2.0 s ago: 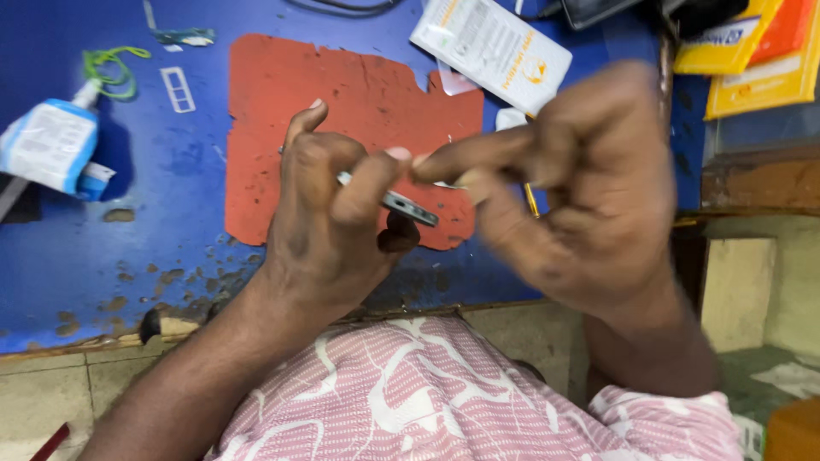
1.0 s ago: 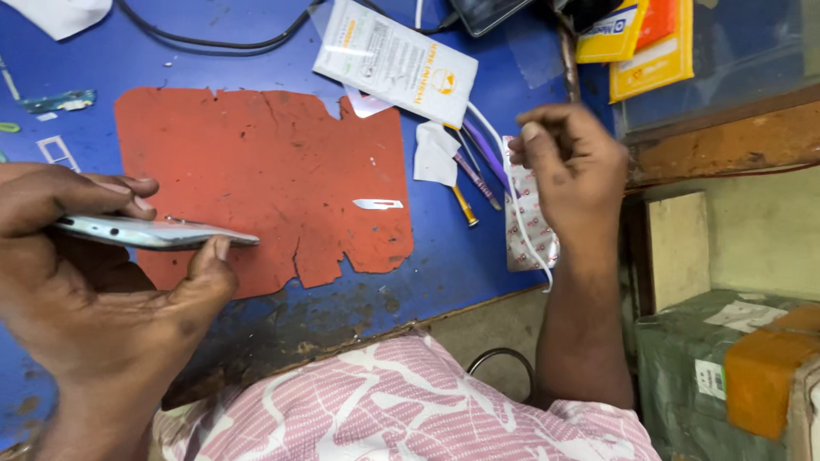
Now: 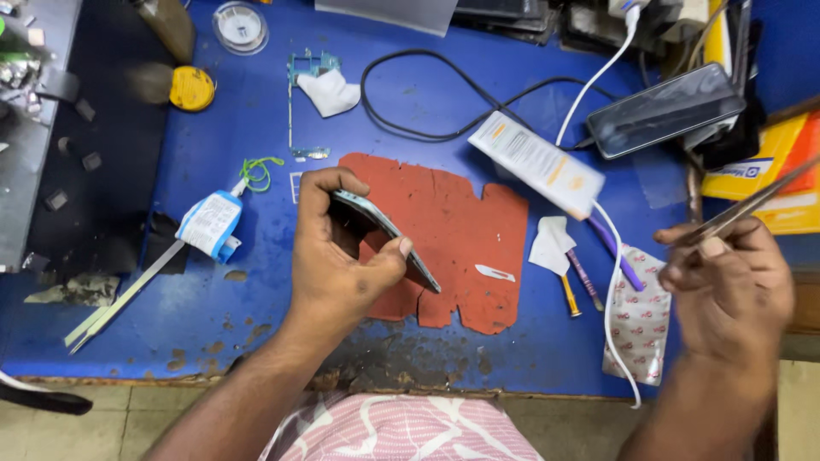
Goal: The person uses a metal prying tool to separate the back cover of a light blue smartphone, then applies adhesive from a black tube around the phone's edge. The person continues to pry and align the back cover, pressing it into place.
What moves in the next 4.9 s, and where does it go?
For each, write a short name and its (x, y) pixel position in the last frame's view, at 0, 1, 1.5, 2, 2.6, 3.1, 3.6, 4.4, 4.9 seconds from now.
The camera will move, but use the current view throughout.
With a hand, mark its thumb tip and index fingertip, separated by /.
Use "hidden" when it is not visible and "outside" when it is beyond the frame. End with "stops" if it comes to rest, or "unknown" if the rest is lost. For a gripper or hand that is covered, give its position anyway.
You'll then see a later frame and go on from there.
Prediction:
light blue smartphone: (382, 236) (385, 231) (393, 239) (418, 252) (435, 259) (439, 263) (450, 268) stops
long metal tweezers: (743, 209) (473, 321) (471, 345) (486, 360) (554, 354) (548, 371) (591, 329) (534, 356) (507, 331)
left hand: (404, 242)/(362, 187) (422, 252)/(379, 210) (430, 255)/(388, 221) (461, 271)/(410, 229) (470, 278)/(435, 240) (472, 282)/(444, 247) (464, 287)/(454, 238) (446, 276)/(459, 236) (435, 279)/(460, 240)
right hand: (707, 243)/(715, 244) (422, 278)/(436, 279) (419, 285)/(430, 283) (440, 302)/(446, 295) (470, 303)/(484, 292) (475, 301)/(484, 297) (492, 305)/(505, 292) (501, 285)/(504, 226) (478, 300)/(492, 210)

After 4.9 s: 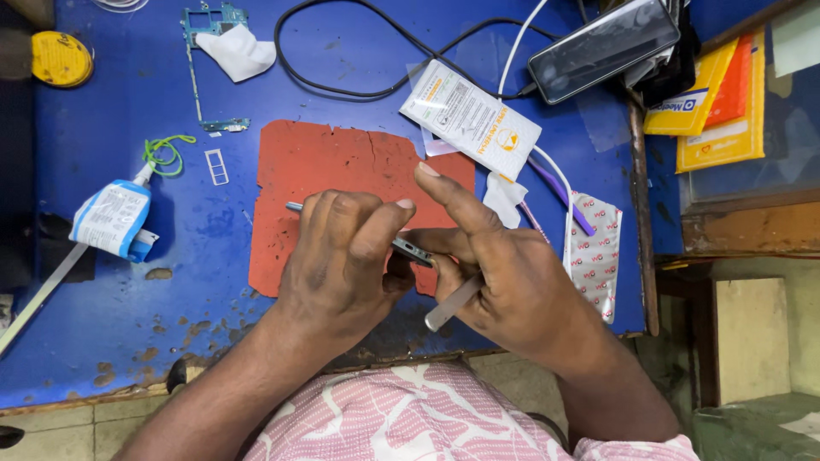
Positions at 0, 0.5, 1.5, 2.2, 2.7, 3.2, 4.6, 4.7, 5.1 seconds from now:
light blue smartphone: (395, 245) (399, 239) (369, 234) (357, 222) (364, 221) (365, 224) (357, 220) (354, 221) (362, 225)
long metal tweezers: (461, 297) (439, 297) (391, 298) (505, 250) (494, 296) (461, 333) (467, 315) (445, 333) (482, 315)
left hand: (388, 251)/(402, 208) (404, 247)/(405, 211) (416, 253)/(406, 220) (376, 236)/(346, 176) (386, 237)/(349, 184) (403, 242)/(354, 195) (405, 234)/(341, 181) (409, 233)/(341, 180) (412, 244)/(357, 189)
right hand: (432, 267)/(433, 171) (421, 245)/(438, 201) (385, 276)/(422, 233) (452, 254)/(467, 239) (428, 274)/(448, 264) (405, 281)/(402, 276) (398, 270)/(398, 259) (402, 278)/(396, 276) (410, 281)/(414, 272)

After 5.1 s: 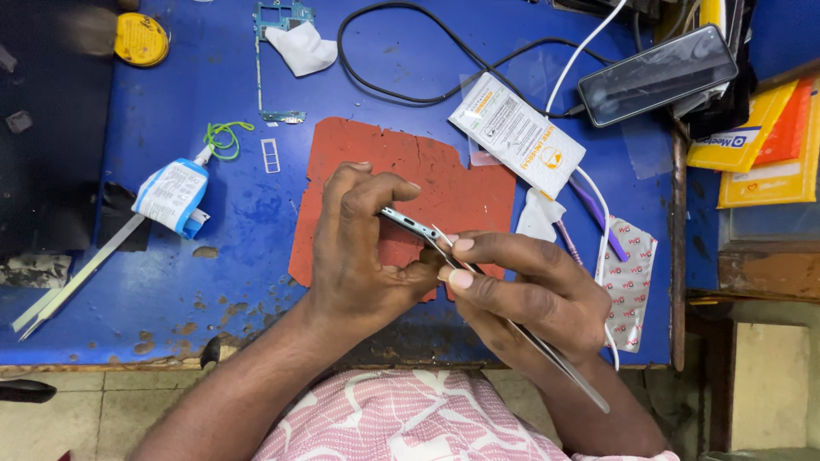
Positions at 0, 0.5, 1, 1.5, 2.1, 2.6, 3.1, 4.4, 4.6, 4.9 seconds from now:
light blue smartphone: (405, 225) (408, 225) (413, 222) (413, 218) (416, 220) (418, 215) (374, 196) (382, 215) (379, 212) (371, 210)
long metal tweezers: (519, 327) (518, 334) (517, 336) (527, 313) (493, 358) (562, 292) (602, 297) (447, 291) (446, 286) (434, 284)
left hand: (448, 250)/(408, 191) (450, 252)/(414, 191) (448, 247)/(417, 187) (452, 245)/(418, 180) (470, 252)/(425, 185) (452, 234)/(426, 175) (420, 226)/(368, 150) (431, 245)/(377, 170) (429, 242)/(374, 169) (422, 235)/(366, 166)
right hand: (447, 285)/(457, 276) (443, 278)/(452, 271) (449, 272)/(453, 260) (448, 262)/(459, 256) (451, 281)/(453, 266) (455, 238)/(471, 236) (532, 235)/(509, 206) (417, 231)/(449, 191) (414, 227)/(447, 188) (402, 222)/(438, 180)

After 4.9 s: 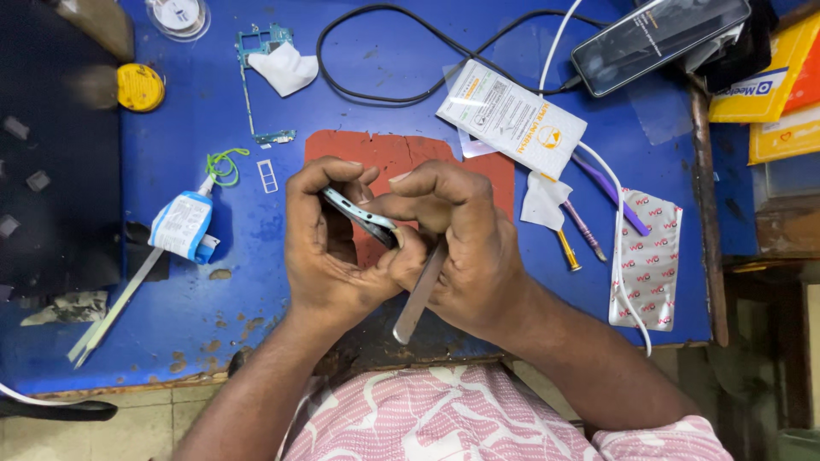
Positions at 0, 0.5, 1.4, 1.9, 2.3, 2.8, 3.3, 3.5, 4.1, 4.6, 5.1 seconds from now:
light blue smartphone: (359, 218) (340, 219) (336, 211) (331, 206) (328, 201) (330, 212) (332, 206) (337, 189) (340, 182) (338, 205) (364, 255)
long metal tweezers: (425, 284) (417, 273) (430, 252) (414, 266) (393, 276) (385, 288) (385, 274) (395, 252) (410, 237) (422, 279) (393, 355)
left hand: (416, 235)/(351, 175) (390, 239)/(336, 179) (383, 225)/(314, 164) (375, 217)/(305, 161) (374, 211)/(305, 160) (376, 228)/(308, 170) (376, 218)/(304, 160) (377, 207)/(310, 150) (385, 201)/(316, 145) (374, 226)/(309, 149) (330, 210)/(387, 144)
right hand: (390, 226)/(415, 182) (378, 232)/(390, 178) (398, 226)/(391, 181) (390, 227)/(392, 184) (381, 225)/(402, 198) (356, 244)/(405, 235) (360, 230)/(410, 216) (391, 200)/(420, 191) (398, 196)/(428, 183) (398, 235)/(407, 203) (406, 304)/(365, 277)

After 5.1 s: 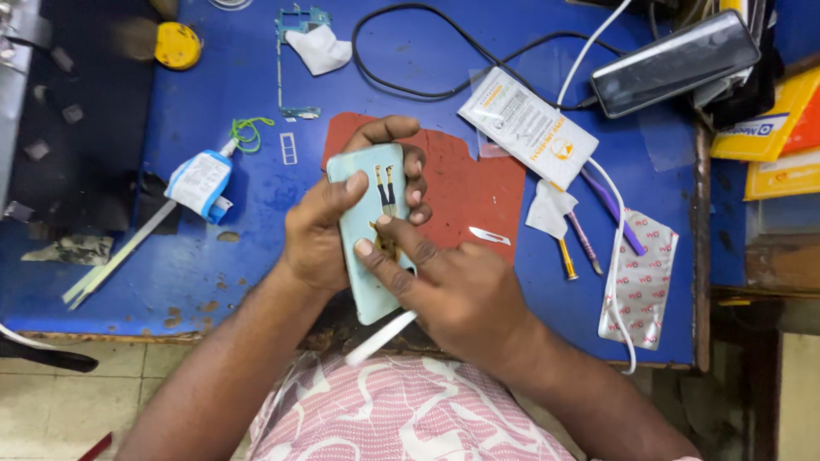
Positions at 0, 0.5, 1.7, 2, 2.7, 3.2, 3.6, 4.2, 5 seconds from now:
light blue smartphone: (374, 230) (323, 225) (354, 235) stops
long metal tweezers: (391, 330) (550, 210) (541, 205) stops
small scalpel blade: (489, 236) (489, 236) (461, 237) (450, 239) (443, 231) (443, 232) hidden hidden hidden
left hand: (352, 177)/(409, 128) (392, 183)/(375, 190) (406, 247)/(398, 213) (404, 247)/(396, 222) (405, 247)/(396, 220) (404, 242)/(401, 222) (407, 241)/(401, 225) (409, 248)/(402, 232) (423, 254)/(408, 235)
right hand: (405, 287)/(372, 253) (546, 217)/(553, 198) (479, 242)/(470, 224) (462, 249)/(461, 228) (453, 246)/(454, 222) (456, 245)/(449, 224) (461, 250)/(451, 230) (452, 245)/(442, 232) (468, 236)/(454, 234)

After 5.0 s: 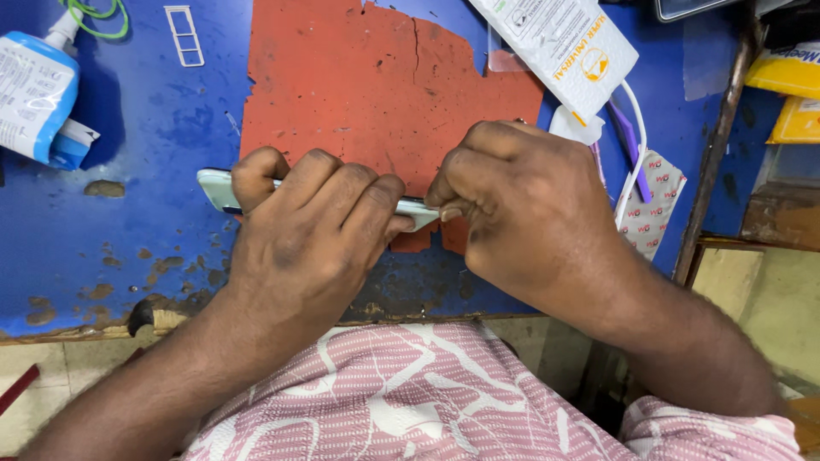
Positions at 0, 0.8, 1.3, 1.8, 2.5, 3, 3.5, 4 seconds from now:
light blue smartphone: (318, 201) (316, 196) (323, 188) (316, 173) (317, 177) (322, 187) (327, 186) (327, 192)
small scalpel blade: hidden (425, 195) hidden hidden (487, 220) stops
left hand: (408, 223)/(389, 197) (410, 217)/(407, 193) (425, 218)/(413, 180) (385, 196)/(410, 176) (377, 210)/(411, 191) (372, 223)/(408, 200) (378, 230)/(412, 201) (384, 223)/(410, 198)
right hand: (466, 197)/(452, 198) (452, 190)/(456, 202) (472, 183)/(463, 183) (477, 228)/(462, 202) unknown

